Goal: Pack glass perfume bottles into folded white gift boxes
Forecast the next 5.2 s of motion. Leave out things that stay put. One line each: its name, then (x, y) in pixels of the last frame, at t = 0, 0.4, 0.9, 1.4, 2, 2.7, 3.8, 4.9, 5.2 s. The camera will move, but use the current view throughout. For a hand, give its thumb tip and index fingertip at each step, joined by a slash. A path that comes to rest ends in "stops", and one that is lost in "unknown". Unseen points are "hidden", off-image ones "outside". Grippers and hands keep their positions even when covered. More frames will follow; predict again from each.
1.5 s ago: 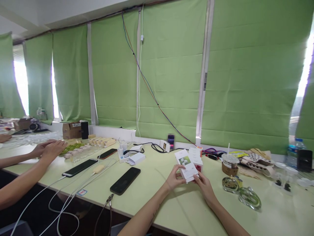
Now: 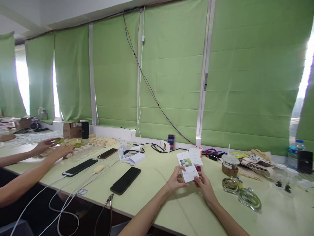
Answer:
white gift box with green flower picture: (187, 167) (187, 166) (187, 170) (186, 178) (187, 176) (187, 176) (188, 175) (188, 181) (187, 184)
left hand: (190, 186)/(185, 172) (189, 183)/(185, 172) (186, 175)/(179, 159) (189, 184)/(184, 172) (190, 184)/(187, 167) (189, 184)/(185, 165) (191, 189)/(186, 168) (190, 189)/(184, 163) (191, 185)/(188, 169)
right hand: (195, 175)/(194, 175) (194, 175)/(193, 174) (192, 178)/(191, 173) (191, 179)/(191, 170) (192, 179)/(193, 168) (191, 180)/(194, 167) (193, 181)/(192, 172) (195, 181)/(193, 180) (195, 184)/(191, 175)

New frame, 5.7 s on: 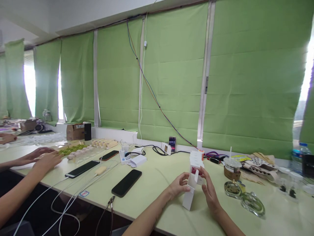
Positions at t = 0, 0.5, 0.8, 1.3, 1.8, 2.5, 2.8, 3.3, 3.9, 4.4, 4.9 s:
white gift box with green flower picture: (190, 190) (186, 195) (187, 196) (193, 188) (192, 188) (194, 182) stops
white folded cardboard insert: (138, 161) (138, 161) (138, 161) (138, 161) (139, 159) (167, 170) (185, 200) (191, 198) (192, 211) (203, 198) (197, 197)
left hand: (191, 191)/(192, 177) (184, 184)/(192, 181) (185, 187)/(193, 186) (176, 167)/(180, 174) (133, 154)/(133, 154) (164, 170)/(156, 173) (186, 225)/(175, 213) (193, 215)/(185, 201) (178, 199)/(178, 204) (188, 208)/(186, 181) (199, 209)/(180, 174)
right hand: (204, 183)/(201, 168) (197, 186)/(194, 187) (195, 189)/(192, 188) (199, 187)/(195, 180) (204, 185)/(200, 179) (194, 207)/(191, 196) (187, 219)/(189, 185) (188, 214)/(193, 192) (203, 199)/(195, 199) (212, 201)/(208, 190) (203, 205)/(197, 188)

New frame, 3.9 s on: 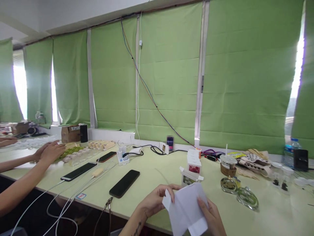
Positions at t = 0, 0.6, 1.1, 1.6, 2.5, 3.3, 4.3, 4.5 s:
white folded cardboard insert: (187, 208) (198, 195) (192, 195) (192, 195) (193, 208) (192, 210) (194, 206) (194, 205)
left hand: (175, 197)/(174, 202) (184, 206)/(183, 179) (195, 207)/(177, 173) (189, 197)/(187, 180) (187, 208)/(184, 179) (192, 224)/(189, 194) (195, 221)/(193, 196) (195, 223)/(192, 195)
right hand: (199, 197)/(192, 197) (208, 198)/(205, 188) (200, 202)/(194, 186) unknown

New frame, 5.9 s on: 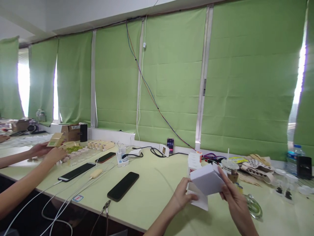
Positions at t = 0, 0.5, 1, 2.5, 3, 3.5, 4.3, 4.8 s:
white gift box with green flower picture: (198, 197) (198, 197) (198, 194) (201, 199) (198, 192) (196, 190) stops
white folded cardboard insert: (207, 180) (202, 180) (202, 177) (199, 191) (198, 183) (196, 180) (196, 179) (196, 177)
left hand: (195, 199)/(195, 181) (193, 193)/(194, 185) (193, 193)/(197, 179) (201, 199)/(198, 186) (195, 180)/(195, 176) (193, 178)/(194, 177) (192, 178)/(194, 177) (191, 181)/(187, 170)
right hand: (223, 184)/(220, 169) (214, 182)/(208, 169) (209, 184)/(201, 169) (200, 179)/(199, 183) (202, 183)/(203, 175) (201, 182)/(200, 176) (201, 182)/(200, 175) (215, 187)/(214, 178)

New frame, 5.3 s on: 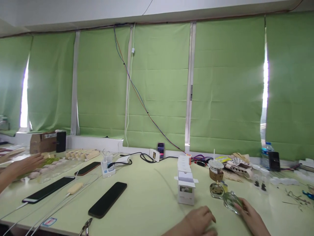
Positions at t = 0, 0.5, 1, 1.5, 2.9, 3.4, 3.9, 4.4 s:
round glass perfume bottle: (233, 203) (214, 209) (213, 209) (212, 209) (212, 209) (211, 208) (214, 214) (215, 216)
small silver spray nozzle: hidden hidden (223, 180) (232, 196) (234, 220) (234, 219) (224, 212) (225, 215)
left hand: outside/(218, 226) (216, 215)/(214, 204) (214, 219)/(211, 205) (214, 217)/(210, 202) (214, 218)/(209, 202) (213, 215)/(211, 203) (214, 216)/(218, 203) (218, 221)/(218, 211)
right hand: (233, 202)/(233, 199) (229, 190)/(226, 190) (220, 181)/(221, 178) (232, 196)/(232, 191) (237, 210)/(232, 206) (234, 220)/(233, 222) (227, 214)/(226, 210) (229, 215)/(226, 211)

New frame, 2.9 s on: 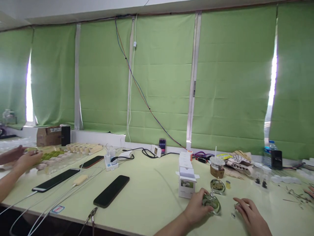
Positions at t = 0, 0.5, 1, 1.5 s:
round glass perfume bottle: (212, 204) (211, 203) (214, 209) (215, 210)
small silver spray nozzle: (233, 215) (233, 214) (224, 207) (225, 210)
left hand: (214, 212)/(209, 197) (213, 209)/(211, 198) (214, 210)/(218, 199) (218, 216)/(218, 206)
right hand: (236, 206)/(232, 201) (234, 215)/(232, 217) (227, 209)/(226, 206) (229, 210)/(226, 206)

